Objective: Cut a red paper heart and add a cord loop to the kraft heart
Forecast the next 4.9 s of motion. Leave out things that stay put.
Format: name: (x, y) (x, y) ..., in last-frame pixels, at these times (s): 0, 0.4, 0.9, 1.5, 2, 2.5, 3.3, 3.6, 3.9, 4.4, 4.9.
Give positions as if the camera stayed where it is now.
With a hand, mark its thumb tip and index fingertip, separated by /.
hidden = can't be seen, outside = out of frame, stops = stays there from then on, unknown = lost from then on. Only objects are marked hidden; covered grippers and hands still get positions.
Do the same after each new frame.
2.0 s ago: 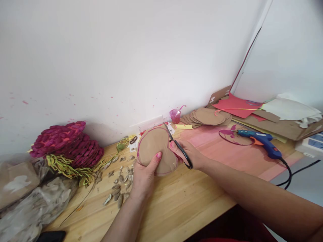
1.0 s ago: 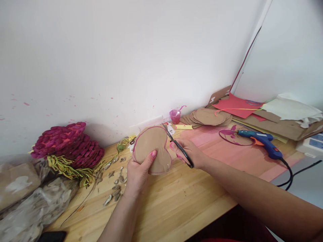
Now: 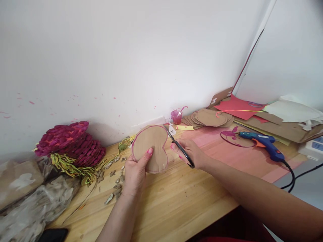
kraft paper heart with pink edge: (150, 148) (149, 147) (147, 147) (145, 146) (142, 146) (147, 148) (145, 148) (144, 147) (141, 148) stops
left hand: (152, 149)/(145, 142) (149, 148)/(143, 142) (147, 147)/(141, 141) (143, 146)/(138, 141) (139, 144)/(134, 141) (145, 146)/(140, 141) (143, 145)/(138, 142) (141, 145)/(135, 142) (137, 143)/(133, 142) (143, 146)/(139, 143) (141, 146)/(136, 143)
right hand: (170, 145)/(181, 153) (169, 145)/(181, 153) (168, 148)/(181, 154) (168, 151)/(181, 157) (166, 153)/(178, 157) (170, 147)/(178, 154) (168, 151)/(182, 155) (168, 151)/(181, 156) stops

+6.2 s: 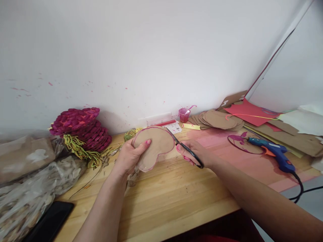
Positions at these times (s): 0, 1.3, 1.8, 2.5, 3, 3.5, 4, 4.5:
kraft paper heart with pink edge: (152, 146) (151, 150) (152, 151) (151, 151) (151, 152) (153, 154) stops
black-handled scissors: (185, 147) (184, 151) (185, 150) (184, 152) stops
left hand: (152, 141)/(148, 138) (151, 145)/(149, 142) (152, 146)/(150, 143) (150, 145)/(149, 143) (152, 147)/(151, 146) (154, 150)/(154, 147) (152, 150)/(151, 148) (153, 153)/(153, 150)
right hand: (175, 149)/(186, 154) (173, 154)/(184, 157) (174, 152)/(187, 157) (172, 155)/(188, 157) (173, 157)/(184, 158) (174, 156)/(188, 157) (172, 158)/(188, 157) (174, 159)/(187, 159)

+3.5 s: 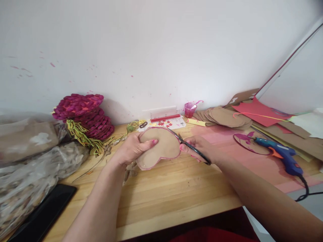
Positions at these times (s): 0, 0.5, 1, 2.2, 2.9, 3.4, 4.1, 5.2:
kraft paper heart with pink edge: (157, 147) (156, 147) (155, 148) (157, 153) (159, 158) (160, 158) (159, 159) (158, 156)
black-handled scissors: (191, 147) (190, 148) (189, 149) (189, 150) stops
left hand: (158, 142)/(157, 140) (157, 142)/(155, 141) (157, 145)/(157, 142) (159, 149)/(161, 144) (162, 154)/(164, 150) (163, 154)/(164, 150) (161, 156)/(163, 151) (162, 148)/(162, 145)
right hand: (178, 150)/(192, 152) (177, 151)/(193, 152) (178, 153)/(191, 154) (176, 155)/(192, 153) (178, 160)/(189, 157) (177, 160)/(190, 157) (177, 159)/(191, 155) (178, 158)/(190, 158)

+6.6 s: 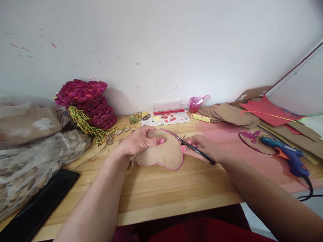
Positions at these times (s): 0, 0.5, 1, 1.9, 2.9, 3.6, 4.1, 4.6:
kraft paper heart with pink edge: (160, 149) (160, 150) (160, 151) (161, 153) (163, 130) (164, 132) (162, 133) (165, 135)
black-handled scissors: (193, 148) (193, 148) (191, 148) (193, 150) (193, 138) (192, 139) (193, 134) (193, 133)
left hand: (166, 142)/(164, 138) (164, 142)/(164, 138) (164, 142)/(164, 138) (166, 146)/(167, 143) (169, 126)/(159, 119) (170, 127)/(160, 120) (169, 127)/(161, 122) (172, 130)/(165, 123)
right hand: (180, 151)/(195, 151) (180, 153)/(195, 151) (179, 153)/(193, 154) (180, 154)/(195, 153) (179, 137)/(192, 144) (180, 137)/(193, 145) (180, 135)/(190, 142) (181, 137)/(188, 142)

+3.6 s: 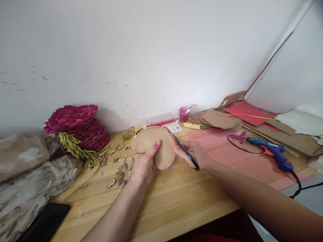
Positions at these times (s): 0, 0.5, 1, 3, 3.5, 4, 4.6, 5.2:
right hand: (171, 149)/(186, 155) (172, 147)/(183, 152) (172, 149)/(181, 153) (172, 151)/(180, 159) (171, 152)/(181, 160) (172, 151)/(180, 159) (171, 150)/(185, 158) (171, 151)/(186, 157)

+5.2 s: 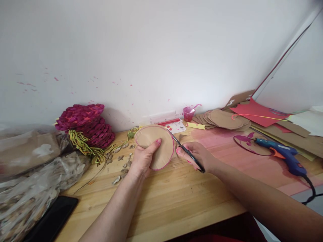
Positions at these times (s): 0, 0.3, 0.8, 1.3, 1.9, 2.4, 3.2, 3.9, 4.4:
left hand: (163, 139)/(155, 134) (162, 139)/(156, 135) (161, 140)/(155, 134) (166, 143)/(162, 137) stops

